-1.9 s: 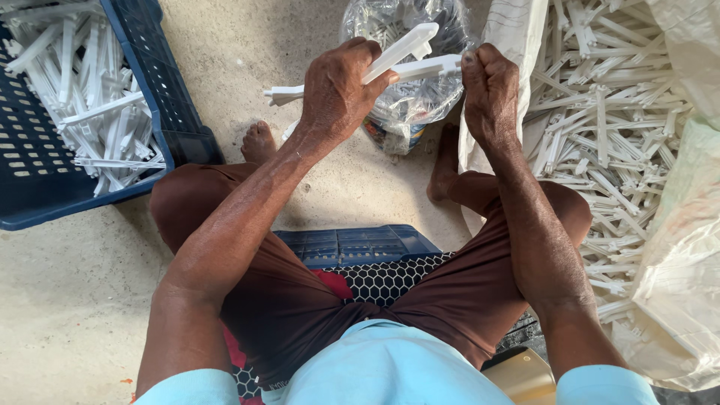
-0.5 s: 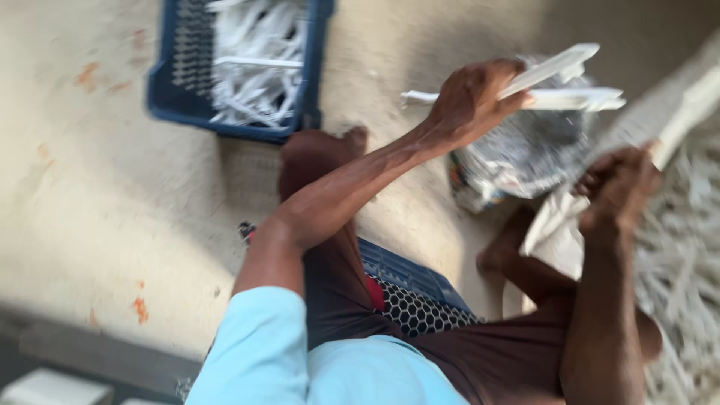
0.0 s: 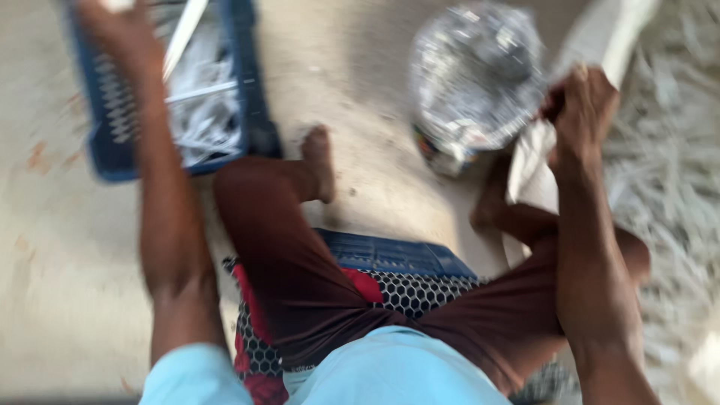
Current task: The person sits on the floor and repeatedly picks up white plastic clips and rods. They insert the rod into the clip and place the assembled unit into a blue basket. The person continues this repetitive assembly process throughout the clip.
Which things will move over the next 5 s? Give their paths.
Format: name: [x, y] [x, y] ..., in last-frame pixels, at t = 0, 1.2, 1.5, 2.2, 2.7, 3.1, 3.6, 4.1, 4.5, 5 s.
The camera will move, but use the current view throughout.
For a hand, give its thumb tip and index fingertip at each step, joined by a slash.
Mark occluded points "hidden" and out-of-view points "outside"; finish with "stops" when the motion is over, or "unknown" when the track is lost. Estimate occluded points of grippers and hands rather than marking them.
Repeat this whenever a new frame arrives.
long white plastic clip: [117, 4] outside outside [372, 26] [389, 50] [405, 53] [414, 54] [407, 53] [404, 55] [402, 56]
handful of small white rods: hidden hidden [469, 75] [503, 76] [526, 48] [523, 48] hidden hidden hidden hidden
left hand: outside outside/[349, 5] outside/[355, 22] [379, 28]/[376, 38] [417, 37]/[419, 33] [440, 37]/[438, 52] [444, 44]/[442, 52] [444, 53]/[440, 59] stops
right hand: [580, 69]/[562, 90] [435, 87]/[432, 87] [464, 76]/[464, 61] [516, 58]/[503, 65] [538, 31]/[533, 22] [531, 22]/[532, 19] [493, 46]/[498, 38] [490, 50]/[494, 40] [492, 48]/[498, 42] [497, 36]/[490, 59]

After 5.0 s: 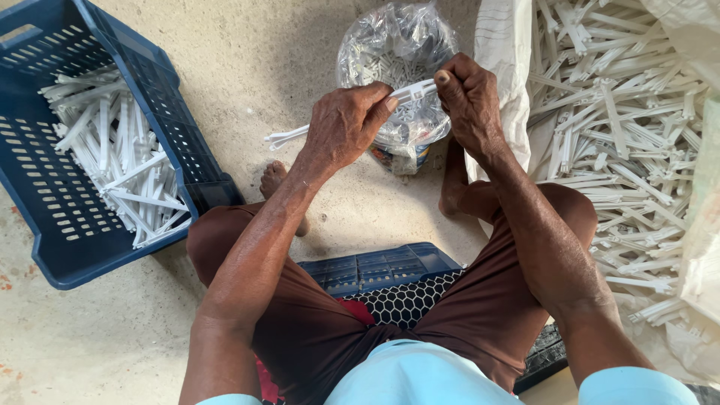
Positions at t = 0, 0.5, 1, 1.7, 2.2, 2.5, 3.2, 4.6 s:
right hand: [441, 74]/[442, 92] [446, 72]/[446, 82] [439, 77]/[441, 89] [447, 70]/[441, 80] [454, 68]/[450, 88] [434, 77]/[439, 94] [431, 89]/[440, 87] [424, 95]/[435, 100]

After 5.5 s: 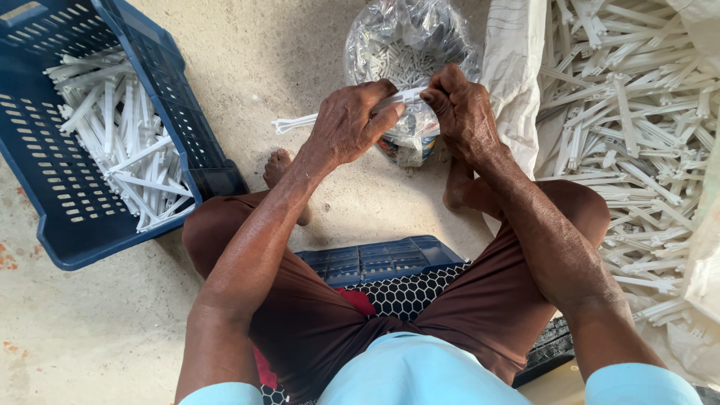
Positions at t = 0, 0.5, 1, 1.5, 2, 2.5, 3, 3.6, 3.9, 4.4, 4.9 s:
long white plastic clip: [356, 109] [348, 100] [342, 99] [349, 109] [347, 112] [340, 111] [340, 110] [337, 111] stops
left hand: [400, 102]/[391, 109] [389, 113]/[381, 103] [394, 97]/[382, 105] [400, 113]/[393, 105] stops
right hand: [421, 91]/[435, 94] [405, 105]/[421, 107] [423, 96]/[427, 91] [427, 93]/[433, 110] [425, 96]/[438, 93] [422, 88]/[429, 113] [425, 89]/[432, 103] [424, 88]/[431, 109] [427, 94]/[435, 98] [418, 97]/[435, 99] [417, 94]/[434, 103]

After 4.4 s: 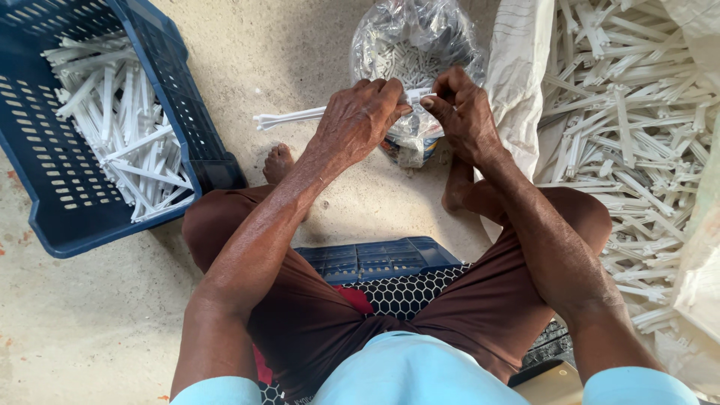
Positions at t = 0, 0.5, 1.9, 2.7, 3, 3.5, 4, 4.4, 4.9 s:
long white plastic clip: [344, 109] [340, 111] [334, 114] [328, 116] [332, 110] [223, 82] hidden hidden hidden
handful of small white rods: hidden hidden hidden hidden hidden hidden hidden [647, 226] [595, 230]
left hand: [405, 109]/[392, 105] [408, 110]/[393, 104] [409, 116]/[392, 107] [409, 117]/[390, 109] [413, 109]/[393, 102] [283, 59]/[278, 41] [306, 92]/[289, 50] [328, 102]/[325, 77] [319, 107]/[305, 89]
right hand: [426, 99]/[442, 102] [425, 96]/[440, 106] [431, 85]/[435, 111] [424, 85]/[437, 107] [445, 76]/[447, 108] [501, 110]/[489, 77] [575, 51]/[547, 77] [674, 192]/[657, 200] [565, 195]/[579, 216]

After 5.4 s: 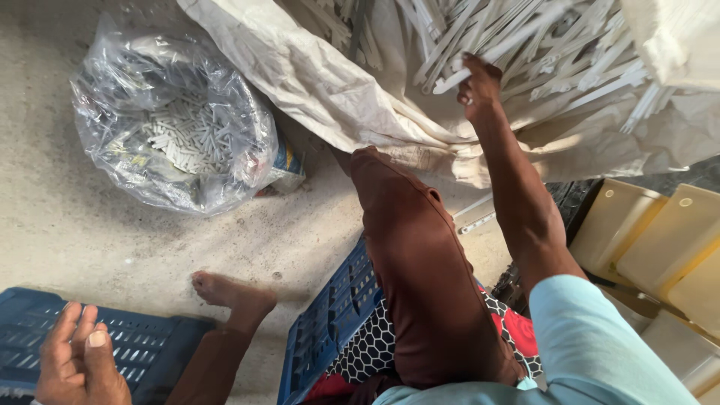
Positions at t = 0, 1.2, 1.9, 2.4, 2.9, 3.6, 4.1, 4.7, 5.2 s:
long white plastic clip: [501, 47] outside outside outside [8, 311] [172, 291] [81, 340] [69, 354] [97, 363]
long white plastic clip: hidden outside outside outside [47, 293] [177, 282] [127, 342] [137, 373] [131, 384]
handful of small white rods: [467, 100] hidden hidden hidden hidden hidden [148, 280] [140, 296] [144, 292]
left hand: [96, 330]/[72, 320] outside outside outside [49, 375]/[26, 308] [181, 278]/[189, 273] [108, 342]/[109, 321] [81, 375]/[89, 339] [103, 372]/[125, 358]
right hand: [465, 58]/[461, 57] outside outside/[143, 318] [107, 374]/[82, 281] [203, 288]/[214, 265] [93, 265]/[129, 259] [84, 267]/[94, 274] [75, 276]/[67, 292] [79, 281]/[86, 282]

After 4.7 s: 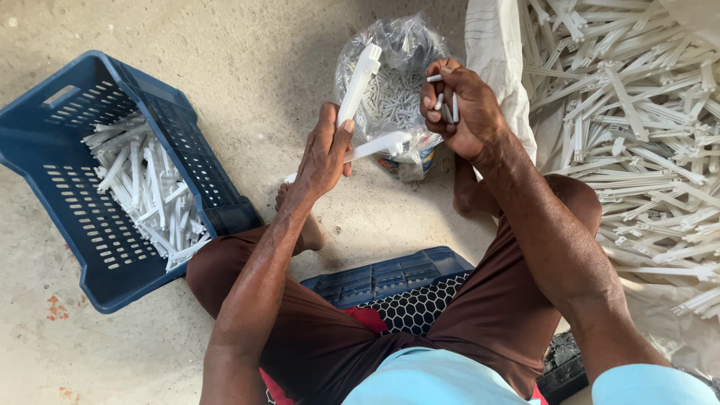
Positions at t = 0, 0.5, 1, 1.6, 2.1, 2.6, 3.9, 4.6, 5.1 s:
long white plastic clip: [347, 110] [352, 127] [357, 137] [354, 140] [353, 140] [355, 141] [351, 140] stops
long white plastic clip: [351, 155] [345, 157] [340, 166] [340, 170] [340, 168] [337, 169] stops
left hand: [348, 123]/[349, 116] [358, 132]/[355, 141] [358, 136]/[358, 153] [359, 141]/[357, 155] stops
right hand: [443, 67]/[431, 71] [443, 70]/[437, 75] [429, 97]/[430, 92] [424, 97]/[425, 91] [417, 92]/[426, 100] [418, 87]/[427, 114] [419, 102]/[423, 106] [414, 96]/[424, 114] [415, 101]/[424, 112]

